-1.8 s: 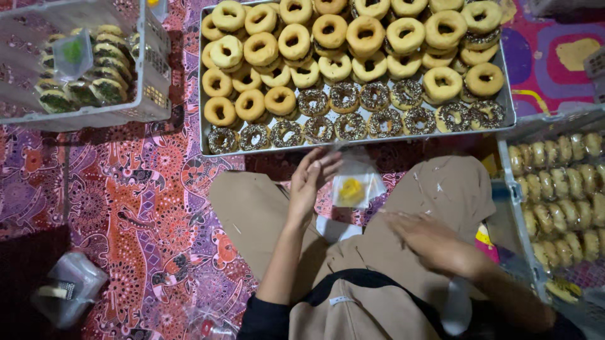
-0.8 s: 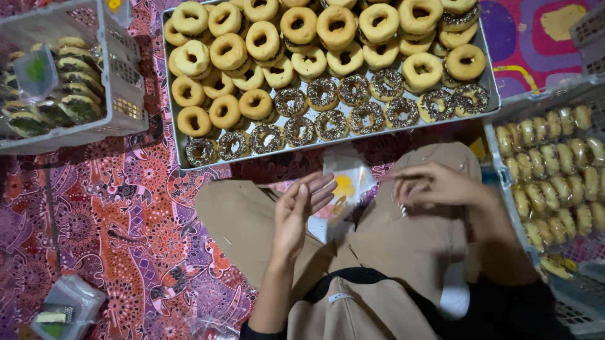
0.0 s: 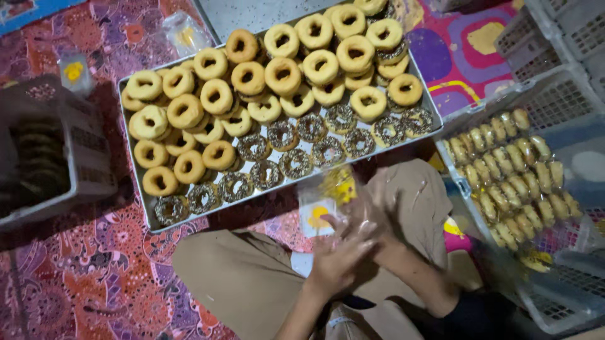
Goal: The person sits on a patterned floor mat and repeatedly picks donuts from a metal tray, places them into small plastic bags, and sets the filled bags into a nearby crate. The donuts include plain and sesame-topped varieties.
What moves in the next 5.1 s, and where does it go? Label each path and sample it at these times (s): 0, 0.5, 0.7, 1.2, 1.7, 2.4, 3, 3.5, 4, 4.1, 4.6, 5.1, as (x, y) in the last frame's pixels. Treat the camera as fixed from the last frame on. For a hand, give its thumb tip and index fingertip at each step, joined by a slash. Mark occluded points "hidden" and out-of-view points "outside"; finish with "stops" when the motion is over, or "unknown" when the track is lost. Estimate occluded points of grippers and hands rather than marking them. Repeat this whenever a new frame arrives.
pale donut with chocolate topping: (368, 102) (378, 99) (348, 139) (260, 234) (299, 314) (240, 320) (256, 259) (276, 216) stops
golden donut with chocolate topping: (405, 90) (405, 90) (405, 90) (405, 90) (405, 90) (405, 90) (405, 90) (405, 90) (405, 90) (408, 87) (310, 222) (289, 250)
clear plastic bag with yellow logo: (340, 192) (251, 203) (234, 207) (256, 227) (303, 302) (245, 313) (259, 258) (276, 216) stops
clear plastic bag with yellow logo: (318, 215) (318, 215) (318, 215) (318, 215) (318, 215) (318, 215) (318, 215) (318, 200) (278, 209) (265, 215) (269, 214) (286, 253)
left hand: (353, 250)/(349, 229) (226, 204)/(232, 195) (212, 209)/(219, 195) (234, 228)/(229, 206) (272, 271)/(276, 262) (236, 304)/(230, 295) (244, 263)/(242, 269) (315, 200)/(316, 211) (254, 198)/(267, 196) (239, 209)/(251, 202) (252, 214)/(257, 192) (270, 242)/(261, 220)
right hand: (322, 250)/(316, 218) (364, 112)/(391, 93) (342, 162)/(348, 123) (287, 251)/(273, 217) (304, 287)/(291, 274) (341, 220)/(332, 204) (291, 239)/(293, 243) (324, 211)/(326, 209) (378, 148)/(366, 114) (404, 108)/(394, 74) (319, 240)/(322, 203) (301, 259)/(292, 252)

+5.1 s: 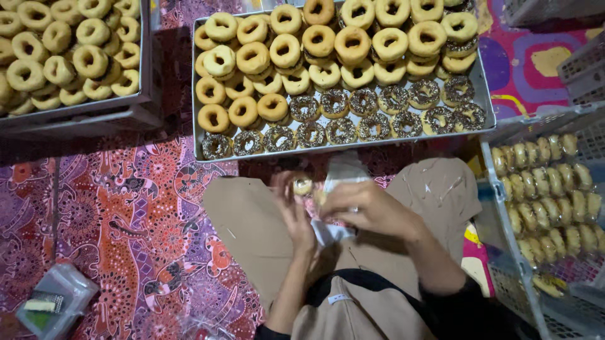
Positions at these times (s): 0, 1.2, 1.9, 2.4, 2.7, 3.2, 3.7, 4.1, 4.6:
golden donut with chocolate topping: (322, 201) (272, 215) (293, 176) (293, 176) (293, 176) (293, 176) (293, 176) (293, 176) hidden
golden donut with chocolate topping: (272, 107) (272, 107) (272, 107) (272, 107) (273, 110) (277, 185) (329, 231) (317, 201) (287, 218)
clear plastic bag with yellow logo: (320, 202) (274, 215) (293, 176) (293, 176) (293, 176) (293, 176) (293, 176) (293, 176) hidden
clear plastic bag with yellow logo: (345, 173) (345, 173) (340, 175) (250, 173) (213, 181) (268, 176) (323, 229) (316, 206) (286, 207)
left hand: (303, 192)/(297, 172) (259, 211)/(256, 219) (335, 183)/(325, 177) (224, 173)/(236, 168) (195, 191)/(208, 182) (248, 180)/(254, 159) (304, 207)/(299, 193) (314, 234)/(309, 224) (260, 185)/(261, 189)
right hand: (332, 211)/(326, 202) (290, 211)/(290, 218) (343, 199)/(342, 195) (289, 175)/(292, 164) (278, 122)/(269, 97) (294, 197)/(288, 166) (325, 222)/(312, 206) (330, 245)/(323, 232) (310, 202)/(306, 187)

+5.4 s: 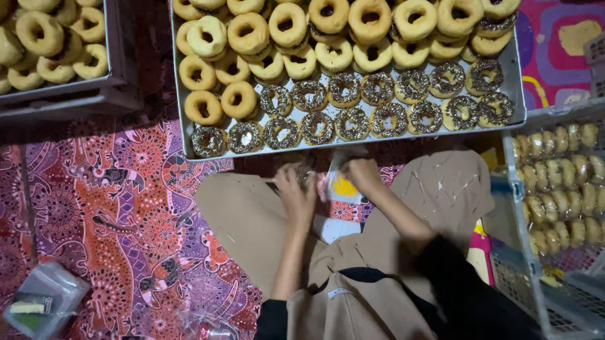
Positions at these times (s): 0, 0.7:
golden donut with chocolate topping: (302, 176) (286, 174)
clear plastic bag with yellow logo: (302, 176) (286, 174)
clear plastic bag with yellow logo: (345, 181) (179, 201)
left hand: (313, 175)/(299, 163) (169, 201)/(179, 193)
right hand: (345, 176)/(347, 173) (246, 125)/(221, 96)

